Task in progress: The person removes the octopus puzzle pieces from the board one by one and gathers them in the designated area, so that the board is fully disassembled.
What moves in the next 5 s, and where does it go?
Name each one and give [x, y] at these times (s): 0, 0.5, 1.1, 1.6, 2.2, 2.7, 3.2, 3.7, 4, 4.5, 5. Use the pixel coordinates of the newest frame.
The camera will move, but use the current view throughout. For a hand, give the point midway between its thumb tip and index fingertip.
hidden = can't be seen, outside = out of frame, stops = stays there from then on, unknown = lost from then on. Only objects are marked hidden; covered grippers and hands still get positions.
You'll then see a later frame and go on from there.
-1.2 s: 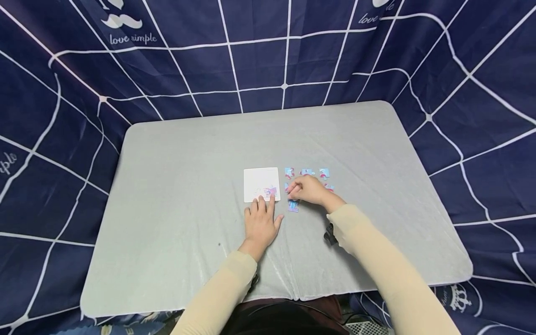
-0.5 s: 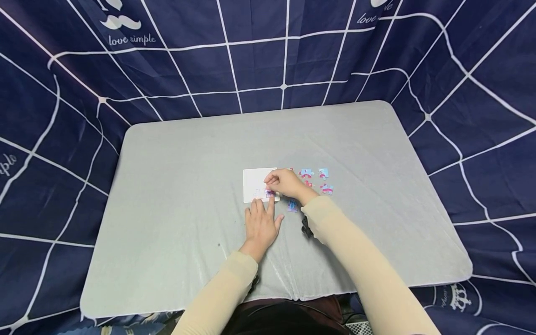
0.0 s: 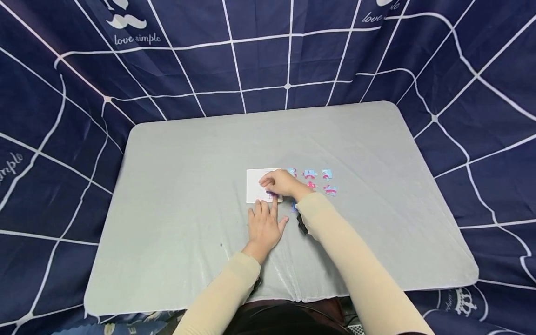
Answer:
blue and purple puzzle piece: [263, 194] [263, 194] [264, 195] [263, 189] [278, 180] [301, 191] [313, 205] stops
right hand: [270, 186] [269, 189] [269, 191] [270, 184] [287, 175] [312, 185] [321, 201] [322, 203] [323, 201] [309, 191] [286, 187]

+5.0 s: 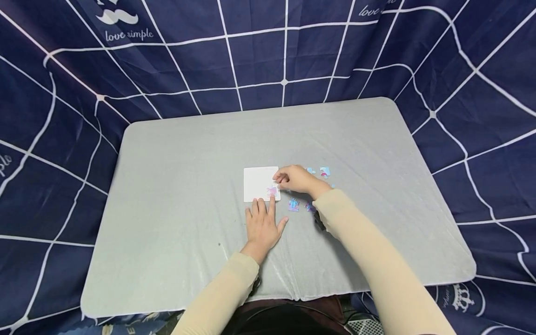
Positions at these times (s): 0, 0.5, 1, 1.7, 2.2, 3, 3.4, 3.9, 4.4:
pink and purple corner puzzle piece: [272, 191] [272, 191] [272, 191] [273, 190] [279, 179] [305, 185] [318, 191] [330, 203] [331, 206]
right hand: [284, 183] [277, 188] [278, 186] [280, 187] [287, 173] [312, 177] [327, 186] [340, 198] [342, 201]

